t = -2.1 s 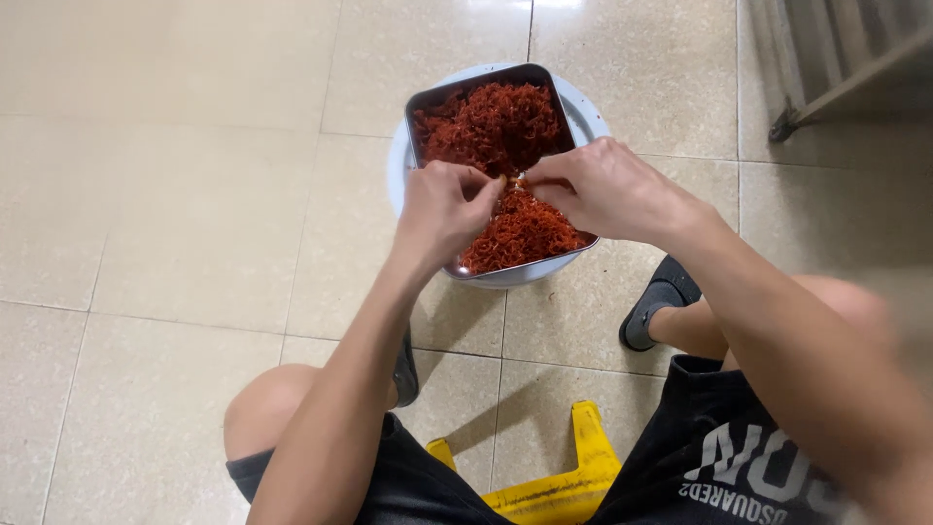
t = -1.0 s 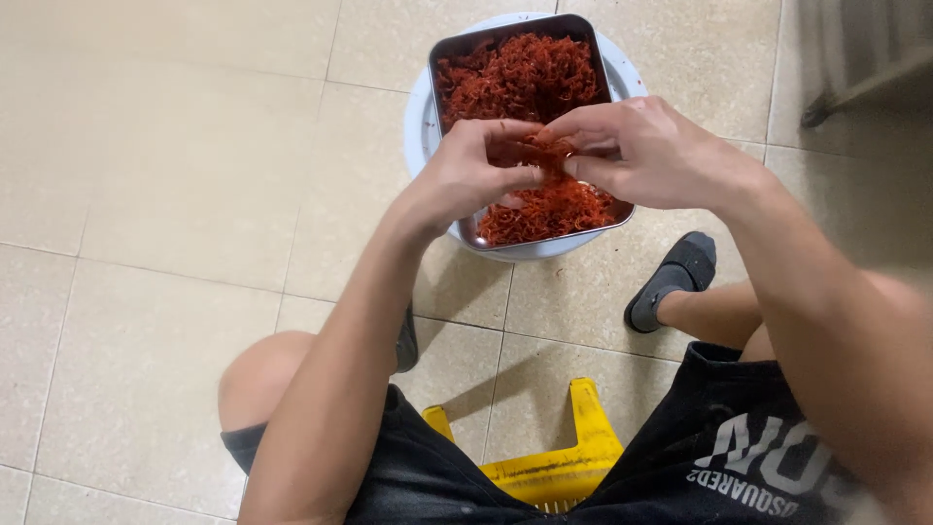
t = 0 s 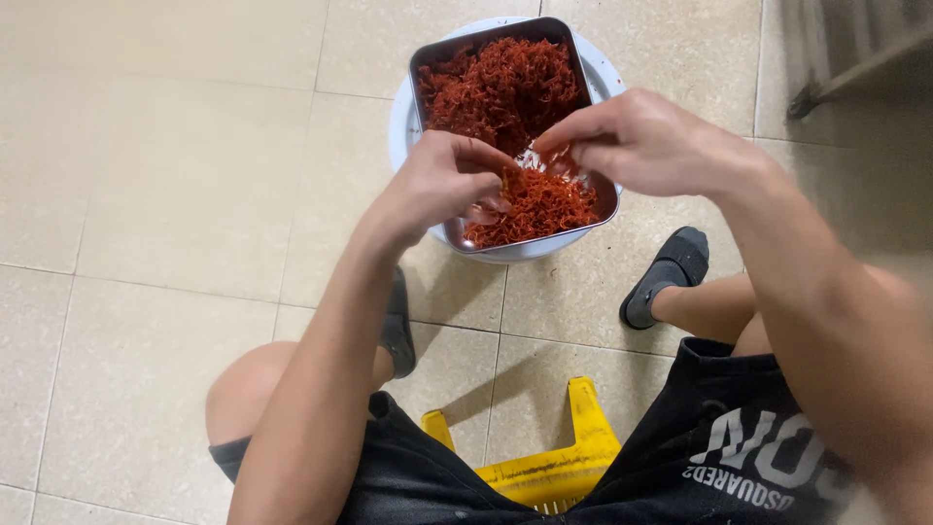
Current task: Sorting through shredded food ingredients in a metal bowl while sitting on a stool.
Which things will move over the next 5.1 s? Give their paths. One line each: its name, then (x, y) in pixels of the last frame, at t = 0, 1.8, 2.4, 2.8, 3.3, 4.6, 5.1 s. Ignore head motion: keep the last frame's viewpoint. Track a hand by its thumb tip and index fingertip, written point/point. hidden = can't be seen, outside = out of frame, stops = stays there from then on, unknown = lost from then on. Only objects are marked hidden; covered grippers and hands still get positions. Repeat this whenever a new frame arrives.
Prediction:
handful of red shredded food: hidden (236, 157) hidden hidden hidden (487, 132) (493, 149)
left hand: (497, 182)/(512, 166) (563, 153)/(561, 141) unknown
right hand: (579, 155)/(543, 145) (533, 115)/(524, 86) unknown

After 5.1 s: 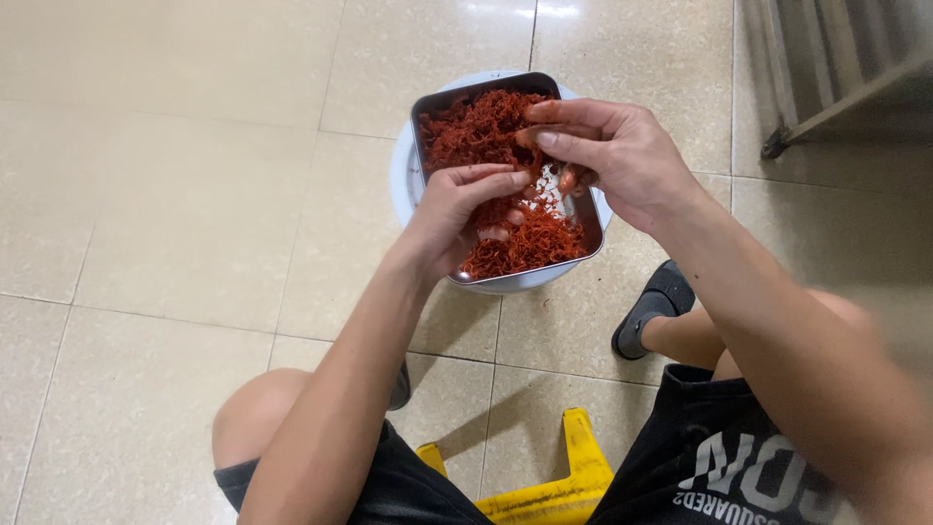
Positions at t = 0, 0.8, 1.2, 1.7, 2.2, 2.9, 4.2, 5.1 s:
handful of red shredded food: (496, 204) (495, 179) (495, 190) (498, 180) (488, 179) (499, 178) (496, 159) (485, 161)
left hand: (519, 178)/(528, 175) (503, 166)/(512, 165) (514, 174)/(519, 171) (504, 165)/(514, 161) (492, 152)/(504, 150) (506, 160)/(512, 156) (504, 159)/(506, 144) (496, 155)/(499, 139)
right hand: (551, 136)/(535, 114) (559, 125)/(551, 135) (530, 150)/(529, 149) (532, 148)/(525, 147) (565, 118)/(559, 104) (531, 143)/(526, 155) (538, 137)/(528, 157) (523, 146)/(516, 159)

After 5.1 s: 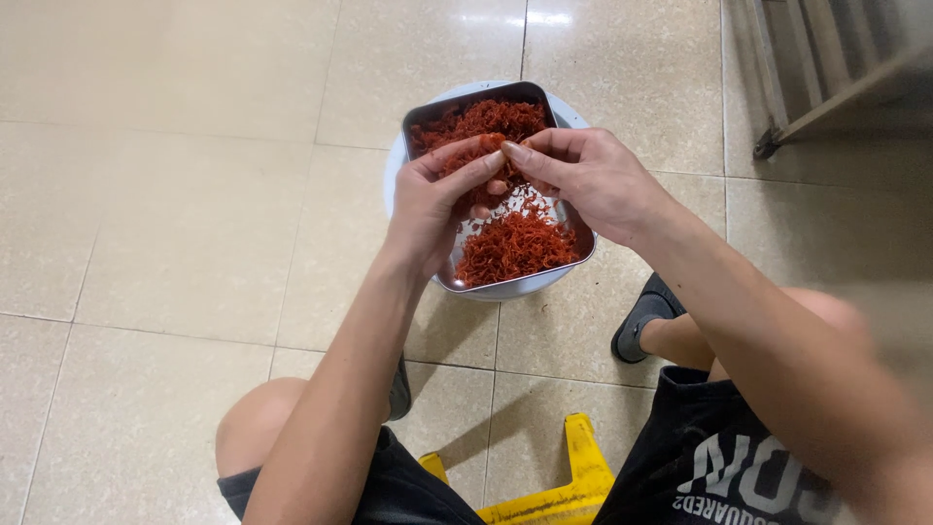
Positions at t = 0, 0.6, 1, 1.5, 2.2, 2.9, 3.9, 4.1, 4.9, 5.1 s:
handful of red shredded food: (481, 166) (475, 173) (484, 169) hidden hidden (491, 182) (493, 189) stops
left hand: (492, 160)/(495, 144) (479, 159)/(480, 141) (484, 160)/(491, 139) (555, 129)/(563, 120) (568, 137)/(572, 129) (497, 150)/(503, 156) (490, 164)/(518, 158) (492, 161)/(519, 159) (489, 166)/(512, 163) (491, 167)/(513, 165)
right hand: (518, 150)/(512, 164) (572, 108)/(556, 107) (570, 112)/(546, 103) (543, 132)/(542, 92) (565, 149)/(565, 113) (575, 135)/(563, 119) (531, 160)/(530, 158) (536, 153)/(533, 151) (533, 173)/(532, 165) (531, 178)/(528, 167)

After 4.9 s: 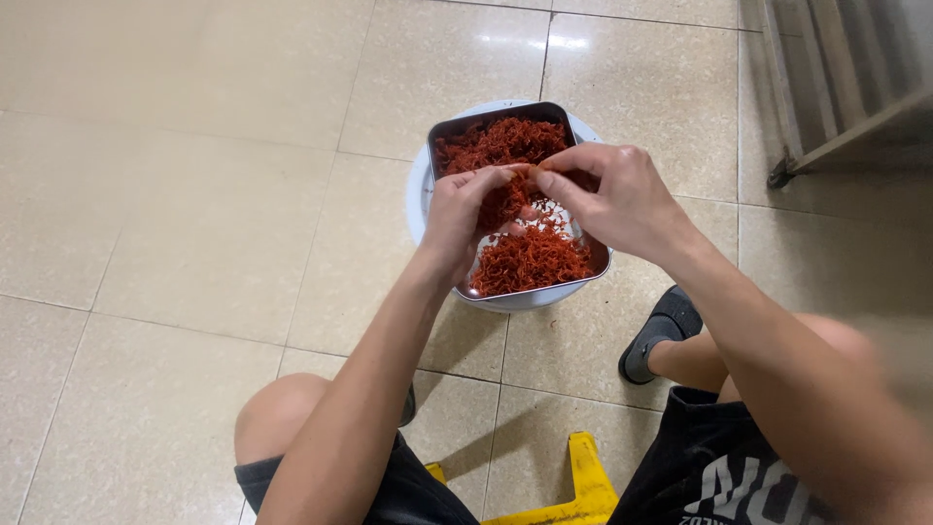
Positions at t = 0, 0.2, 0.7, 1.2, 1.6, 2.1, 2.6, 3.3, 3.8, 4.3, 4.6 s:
left hand: (504, 174)/(526, 173) (506, 175)/(526, 175) (516, 176)/(527, 179) (515, 177)/(521, 178) (512, 175)/(520, 174) (509, 170)/(519, 168) (495, 163)/(504, 159) (495, 166)/(531, 167) (506, 181)/(527, 170) stops
right hand: (546, 184)/(544, 176) (544, 189)/(540, 177) (550, 178)/(544, 167) (556, 172)/(548, 164) (576, 148)/(564, 144) (570, 145)/(560, 155) (561, 161)/(552, 169) (540, 189)/(533, 177) (557, 169)/(560, 162) (551, 176)/(550, 172) (552, 178)/(551, 169)

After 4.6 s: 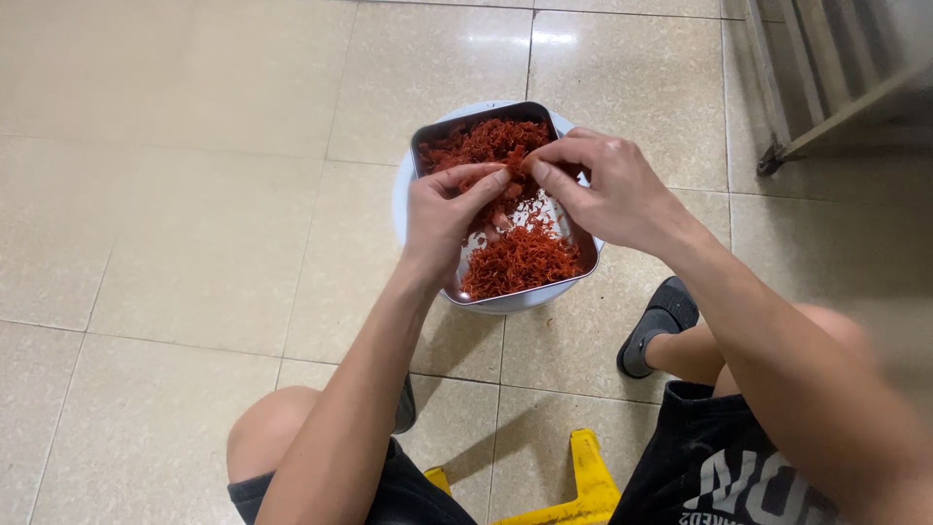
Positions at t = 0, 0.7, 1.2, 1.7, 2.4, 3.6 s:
right hand: (536, 176)/(535, 167) (549, 153)/(544, 146) (529, 167)/(524, 162) (522, 171)/(518, 182) (531, 160)/(523, 175) (537, 156)/(528, 165)

